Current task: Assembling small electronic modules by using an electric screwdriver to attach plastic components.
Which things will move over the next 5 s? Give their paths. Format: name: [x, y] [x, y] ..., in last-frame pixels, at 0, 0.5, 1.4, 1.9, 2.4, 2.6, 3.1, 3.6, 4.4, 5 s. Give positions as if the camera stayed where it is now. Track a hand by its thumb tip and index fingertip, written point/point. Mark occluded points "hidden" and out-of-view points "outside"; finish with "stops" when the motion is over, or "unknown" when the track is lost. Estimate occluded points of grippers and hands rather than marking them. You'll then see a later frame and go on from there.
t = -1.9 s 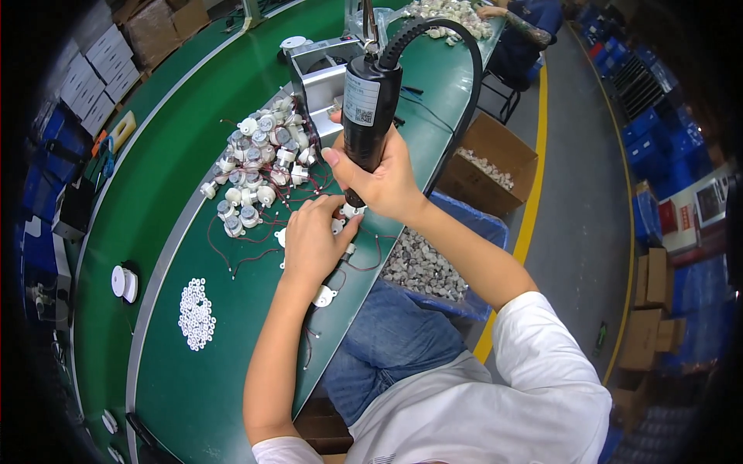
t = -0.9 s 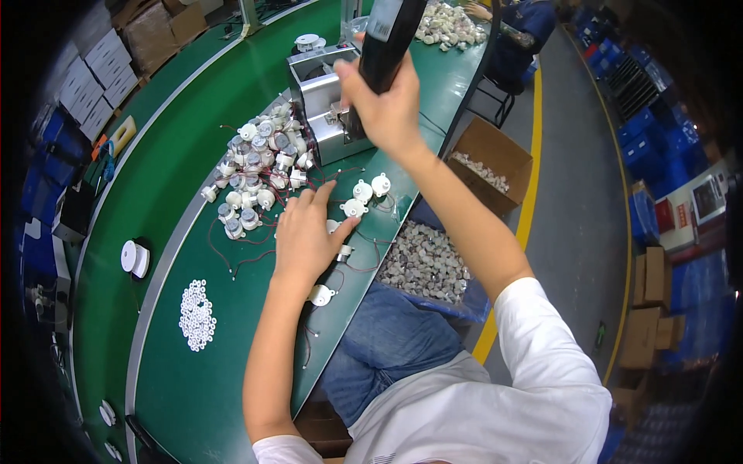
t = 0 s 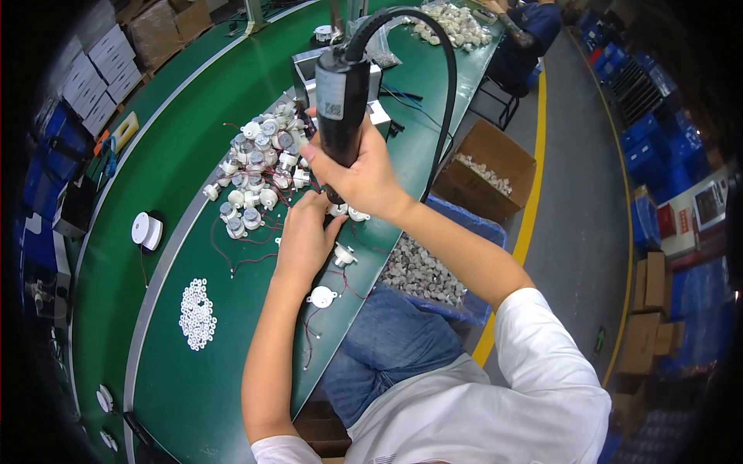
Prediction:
black electric screwdriver: [340, 114] [346, 120] [345, 113] [376, 38] [375, 102] [359, 135] [355, 143] [343, 154] [400, 75] [381, 45]
white round wired module: [344, 255] [344, 255] [344, 255] [343, 253] [333, 235] [332, 234] [334, 234] [333, 236] [340, 227] [340, 227]
white round wired module: hidden hidden hidden hidden hidden hidden hidden hidden [314, 250] [325, 240]
white round wired module: hidden hidden hidden hidden hidden hidden hidden hidden [297, 242] [310, 224]
left hand: [342, 221]/[334, 202] [343, 219]/[336, 205] [343, 221]/[331, 204] [341, 267]/[339, 243] [348, 251]/[343, 221] [342, 249]/[334, 223] [342, 249]/[325, 234] [342, 246]/[323, 233] [321, 270]/[296, 232] [328, 243]/[308, 210]
right hand: [298, 158]/[314, 119] [305, 158]/[320, 117] [307, 151]/[318, 111] [335, 56]/[360, 47] [328, 133]/[344, 95] [313, 176]/[324, 131] [308, 184]/[319, 142] [301, 197]/[312, 167] [358, 105]/[375, 80] [342, 71]/[360, 56]

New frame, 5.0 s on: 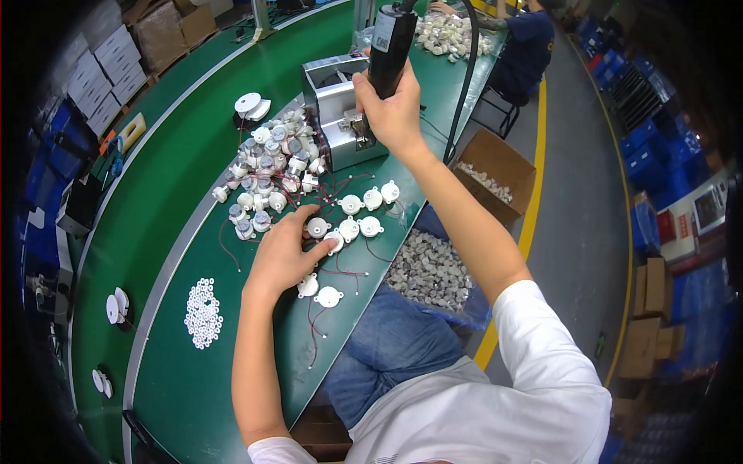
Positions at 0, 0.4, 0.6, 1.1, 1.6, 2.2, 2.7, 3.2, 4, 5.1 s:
black electric screwdriver: [388, 56] [381, 45] [381, 42] [379, 67] [325, 130] [345, 120] [356, 114] [336, 118] [327, 127] [318, 143]
left hand: [334, 246]/[315, 213] [335, 248]/[317, 214] [334, 245]/[318, 212] [325, 231]/[320, 208] [334, 228]/[326, 221] [334, 224]/[317, 205] [336, 223]/[329, 215] [333, 228]/[319, 217] [337, 227]/[324, 223] [335, 225]/[316, 232]
right hand: [351, 80]/[368, 66] [344, 68]/[361, 58] [345, 64]/[363, 55] [345, 92]/[359, 72] [293, 167]/[301, 127] [303, 162]/[312, 124] [311, 156]/[319, 114] [298, 157]/[308, 116] [293, 168]/[301, 127] [288, 184]/[297, 143]

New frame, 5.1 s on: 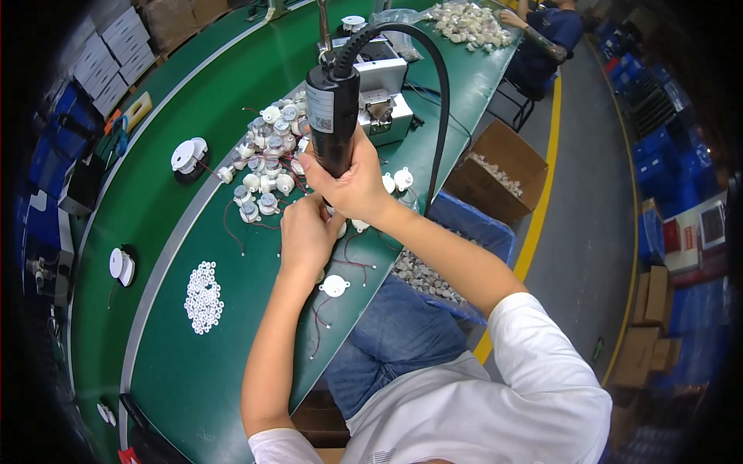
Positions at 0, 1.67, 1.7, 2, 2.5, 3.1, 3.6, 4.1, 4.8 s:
black electric screwdriver: [332, 125] [330, 132] [332, 132] [345, 132] [413, 25] [364, 90] [322, 112] [319, 121] [426, 42]
white round wired module: hidden hidden hidden hidden [315, 257] [309, 218] [318, 217] stops
left hand: [345, 211]/[324, 217] [350, 238]/[332, 223] [349, 238]/[331, 224] [353, 237]/[332, 225] [328, 245]/[311, 203] [318, 231]/[312, 211] [328, 232]/[322, 210] [328, 232]/[320, 213] [318, 275]/[292, 246]
right hand: [298, 166]/[309, 124] [297, 177]/[308, 139] [296, 176]/[307, 139] [304, 170]/[318, 132] [370, 38]/[394, 26] [321, 131]/[335, 87] [284, 155]/[298, 107] [280, 163]/[293, 130] [379, 47]/[408, 42]

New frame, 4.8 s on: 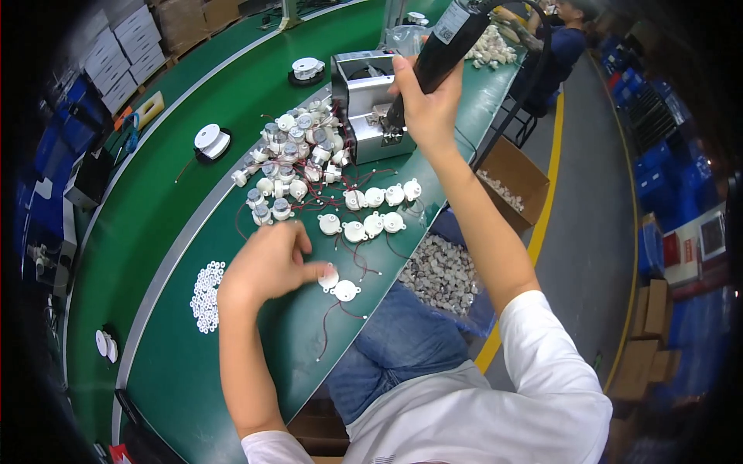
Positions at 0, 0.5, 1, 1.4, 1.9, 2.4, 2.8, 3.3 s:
black electric screwdriver: [437, 58] [414, 65] [353, 155] [336, 166] [333, 181] [433, 73] [408, 43] [388, 160]
white round wired module: [329, 277] [338, 252] [343, 252] [342, 256] [344, 251] stops
left hand: [325, 279]/[300, 251] [342, 279]/[338, 252] [347, 271]/[332, 248] [346, 270]/[336, 244] [346, 269]/[352, 228] [348, 262]/[343, 241] [356, 306]/[350, 272] [356, 293]/[356, 263]
right hand: [393, 61]/[419, 57] [377, 84]/[399, 70] [310, 204]/[320, 151] [301, 218]/[308, 165] [301, 234]/[305, 182] [384, 87]/[403, 64] [375, 63]/[393, 52] [337, 208]/[346, 157]

